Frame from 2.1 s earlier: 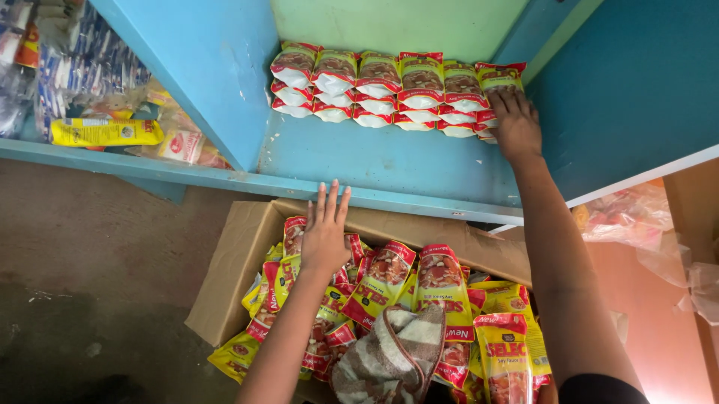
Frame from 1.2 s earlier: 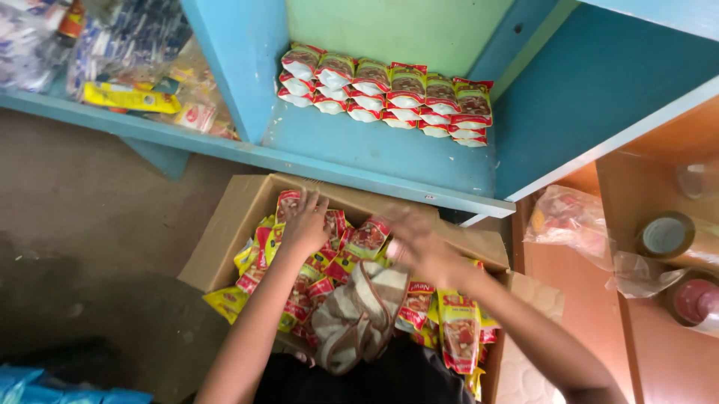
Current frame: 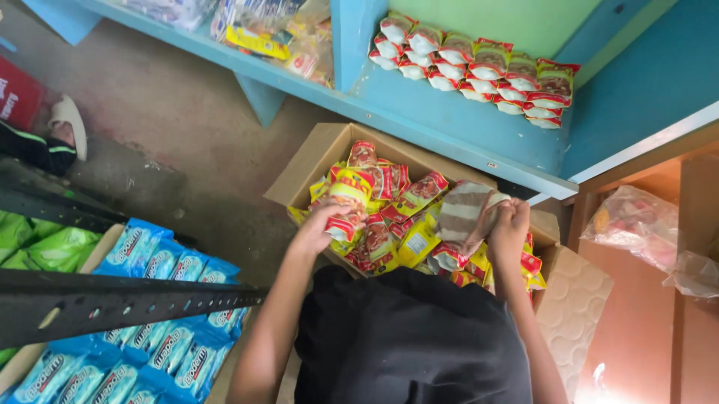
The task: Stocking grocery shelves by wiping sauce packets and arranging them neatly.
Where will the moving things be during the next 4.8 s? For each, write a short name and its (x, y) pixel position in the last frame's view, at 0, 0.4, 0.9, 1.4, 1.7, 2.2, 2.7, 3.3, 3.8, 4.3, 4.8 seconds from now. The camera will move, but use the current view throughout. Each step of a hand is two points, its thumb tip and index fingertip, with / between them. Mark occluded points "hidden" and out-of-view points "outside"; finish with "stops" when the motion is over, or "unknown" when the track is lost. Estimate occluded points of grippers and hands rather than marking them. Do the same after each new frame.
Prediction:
brown and white striped cloth: (469, 217) (449, 138) (428, 150) (507, 189) (548, 188) (503, 181) (403, 210) (453, 184) (442, 192) (497, 183) (506, 189)
yellow and red soy sauce packet: (348, 204) (367, 207) (396, 212) (437, 219) (481, 158) (423, 193) (422, 165) (423, 225) (415, 221) (432, 228) (437, 205)
left hand: (355, 206)/(349, 201) (473, 144)/(448, 96) (454, 214)/(459, 171) (434, 237)/(455, 178) (405, 155)/(413, 150) (379, 137)/(439, 134) (380, 134)/(442, 127) (452, 234)/(432, 138) (415, 217)/(404, 129) (447, 244)/(468, 162) (440, 228)/(445, 140)
right hand: (507, 203)/(505, 202) (487, 141)/(490, 118) (406, 179)/(421, 125) (486, 192)/(488, 176) (517, 175)/(554, 171) (482, 192)/(508, 164) (392, 244)/(373, 207) (453, 203)/(449, 163) (436, 221)/(439, 201) (498, 185)/(498, 161) (507, 187)/(509, 165)

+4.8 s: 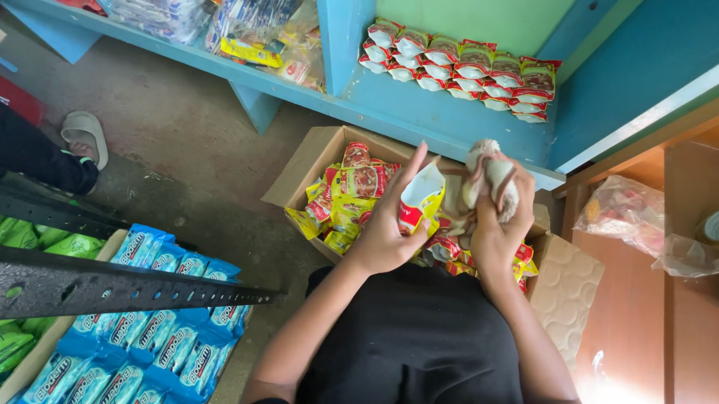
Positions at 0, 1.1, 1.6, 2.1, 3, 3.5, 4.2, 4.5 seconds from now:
brown and white striped cloth: (485, 185) (432, 217) (447, 229) (435, 238) (424, 245) (429, 251) (453, 252) (448, 250)
yellow and red soy sauce packet: (421, 202) (407, 206) (411, 210) (408, 205) (412, 205) (419, 213) (425, 237) (425, 235)
left hand: (426, 224)/(425, 141) (414, 193)/(409, 194) (409, 185)/(403, 188) (395, 178)/(393, 183) (400, 184)/(396, 186) (413, 195)/(408, 194) (431, 209)/(425, 206) (435, 211)/(431, 209)
right hand: (487, 184)/(487, 163) (420, 245)/(414, 218) (418, 236)/(434, 211) (443, 203)/(448, 184) (452, 255)/(449, 238) (446, 234)/(447, 225) (453, 225)/(446, 218) (438, 226)/(440, 216)

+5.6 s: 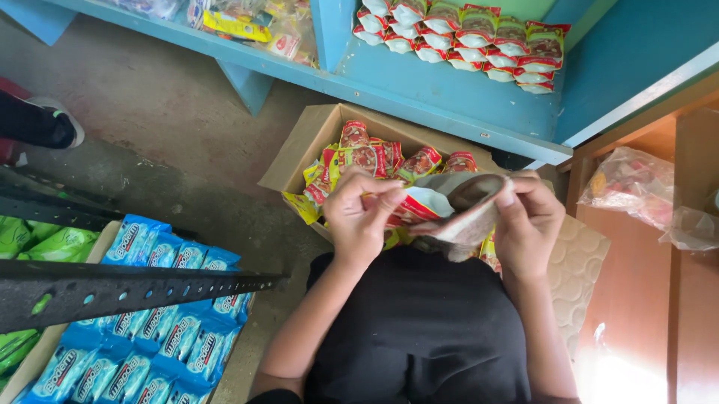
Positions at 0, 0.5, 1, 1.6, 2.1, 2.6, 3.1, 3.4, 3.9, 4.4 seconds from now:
brown and white striped cloth: (466, 208) (442, 230) (440, 213) (434, 233) stops
yellow and red soy sauce packet: (416, 208) (419, 217) (415, 213) (425, 208) (438, 184) (438, 197) (430, 202) (403, 151) (387, 67) (359, 62)
left hand: (403, 185)/(399, 185) (423, 201)/(417, 198) (403, 187)/(400, 190) (425, 195)/(416, 192) (395, 149)/(385, 133) (427, 181)/(403, 194) (435, 169)/(413, 183) (415, 105)/(387, 136) (358, 98)/(355, 76) (352, 101)/(352, 79)
right hand: (499, 190)/(498, 193) (446, 219)/(453, 207) (434, 230)/(427, 207) (427, 241)/(467, 169) (458, 197)/(460, 185) (463, 194)/(466, 183) (437, 239)/(431, 193) (411, 183)/(408, 174) (398, 63)/(390, 74) (360, 87)/(377, 88)

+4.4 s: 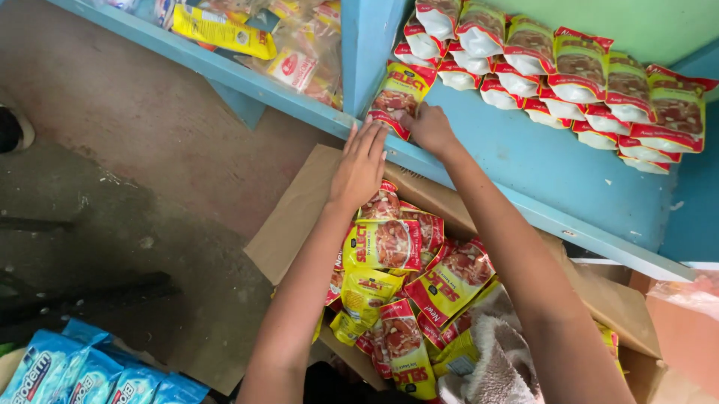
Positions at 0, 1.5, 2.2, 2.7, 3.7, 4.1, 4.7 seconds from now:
brown and white striped cloth: (494, 359) (480, 333) (530, 342) outside (553, 369) outside (526, 399)
yellow and red soy sauce packet: (399, 99) (432, 155) stops
yellow and red soy sauce packet: (406, 348) (391, 323) (408, 379) hidden outside hidden hidden
left hand: (383, 152)/(387, 124) (387, 309)/(384, 277) (396, 319)/(374, 304) outside (530, 344)/(574, 329) (505, 356)/(544, 318) (524, 367)/(560, 299)
right hand: (394, 119)/(415, 117) (502, 354)/(530, 310) (581, 313)/(559, 286) outside (534, 348)/(590, 296) outside (528, 378)/(504, 322)

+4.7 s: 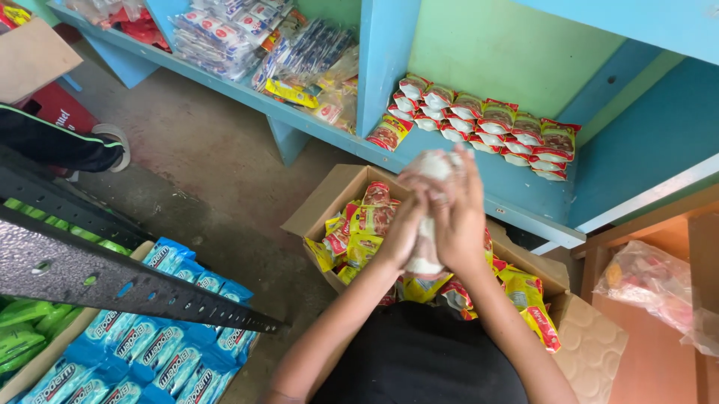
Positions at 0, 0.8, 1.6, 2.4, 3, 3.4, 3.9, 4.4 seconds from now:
brown and white striped cloth: (430, 202) (463, 214) (403, 207) (385, 213) (458, 200) (430, 196) (437, 191) (391, 209)
yellow and red soy sauce packet: (437, 186) (439, 172) (406, 160) (392, 158) (403, 223) (392, 217) (398, 218) (371, 202)
left hand: (429, 189)/(453, 184) (429, 173)/(413, 134) (392, 171)/(424, 170) (383, 190)/(399, 168) (394, 208)/(413, 204) (376, 187)/(409, 188) (400, 185)/(426, 189) (366, 184)/(398, 181)
right hand: (429, 188)/(421, 173) (441, 202)/(452, 192) (373, 246)/(375, 200) (358, 243)/(363, 190) (478, 165)/(475, 171) (419, 207)/(441, 163) (439, 177)/(439, 154) (389, 272)/(395, 216)

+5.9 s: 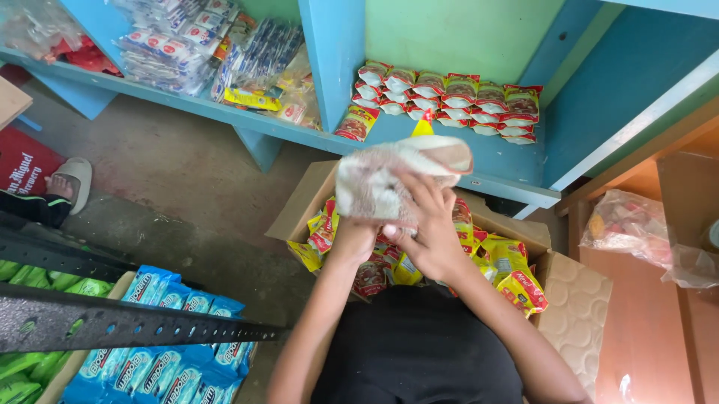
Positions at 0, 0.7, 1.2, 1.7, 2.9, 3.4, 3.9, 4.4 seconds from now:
brown and white striped cloth: (395, 180) (418, 173) (425, 163) (497, 181) (428, 265) stops
yellow and red soy sauce packet: (418, 140) (390, 196) (394, 207) (416, 200) (428, 176) (427, 192) (428, 196) (398, 179)
left hand: (408, 211)/(403, 174) (399, 210)/(401, 190) (405, 217)/(410, 191) (383, 193)/(391, 164) (372, 179)/(392, 169) (423, 210)/(416, 192) (423, 215)/(414, 193) (404, 199)/(392, 180)
right hand: (385, 225)/(387, 183) (391, 205)/(425, 156) (394, 202)/(417, 154) (516, 167)/(530, 156) (430, 201)/(428, 194) (430, 194)/(438, 183) (432, 202)/(437, 193) (414, 233)/(411, 208)

